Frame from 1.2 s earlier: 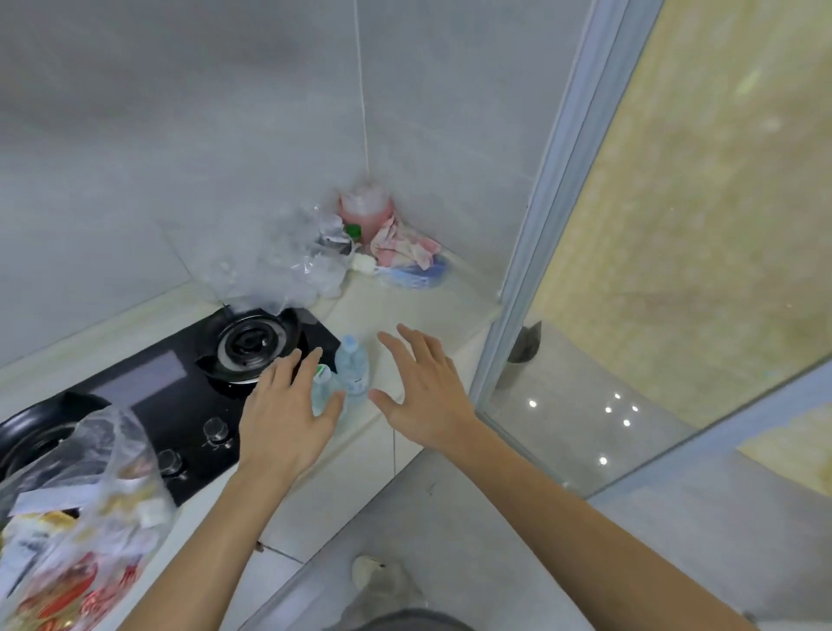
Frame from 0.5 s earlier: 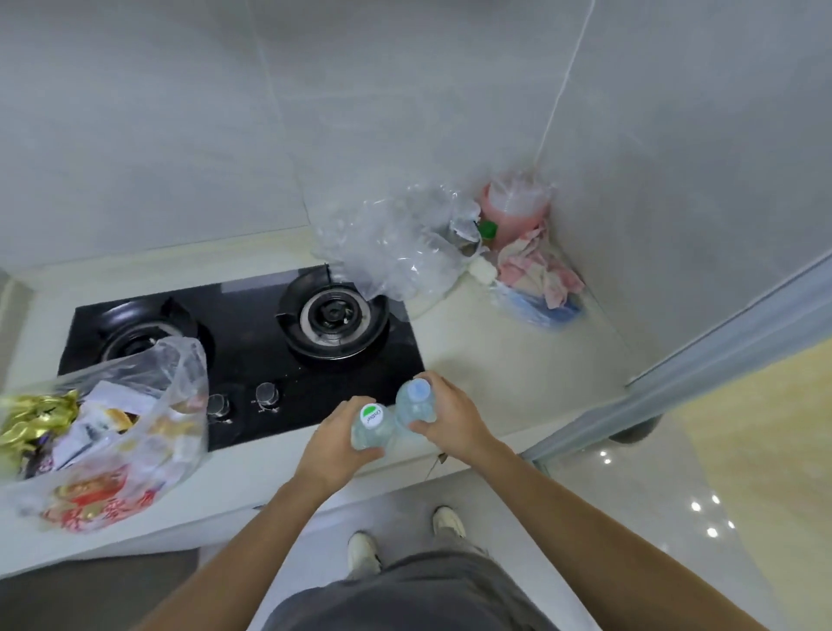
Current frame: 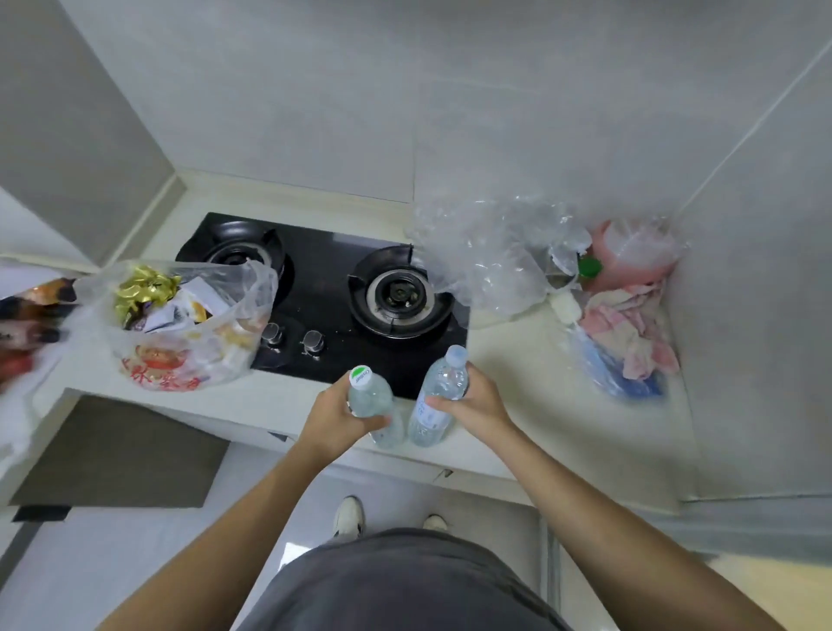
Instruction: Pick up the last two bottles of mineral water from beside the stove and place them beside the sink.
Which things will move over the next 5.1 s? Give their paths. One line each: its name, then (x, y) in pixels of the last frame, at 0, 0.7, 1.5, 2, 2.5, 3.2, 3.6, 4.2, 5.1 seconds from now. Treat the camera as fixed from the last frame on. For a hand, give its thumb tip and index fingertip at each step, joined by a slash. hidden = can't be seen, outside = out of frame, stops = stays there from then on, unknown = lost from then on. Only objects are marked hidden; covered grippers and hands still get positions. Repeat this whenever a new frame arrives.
water bottle with white and green cap: (374, 407) outside hidden hidden hidden hidden hidden hidden hidden
water bottle with light blue cap: (438, 397) (44, 492) hidden hidden hidden hidden hidden hidden hidden
left hand: (387, 423)/(377, 392) outside unknown
right hand: (428, 402)/(440, 377) outside unknown

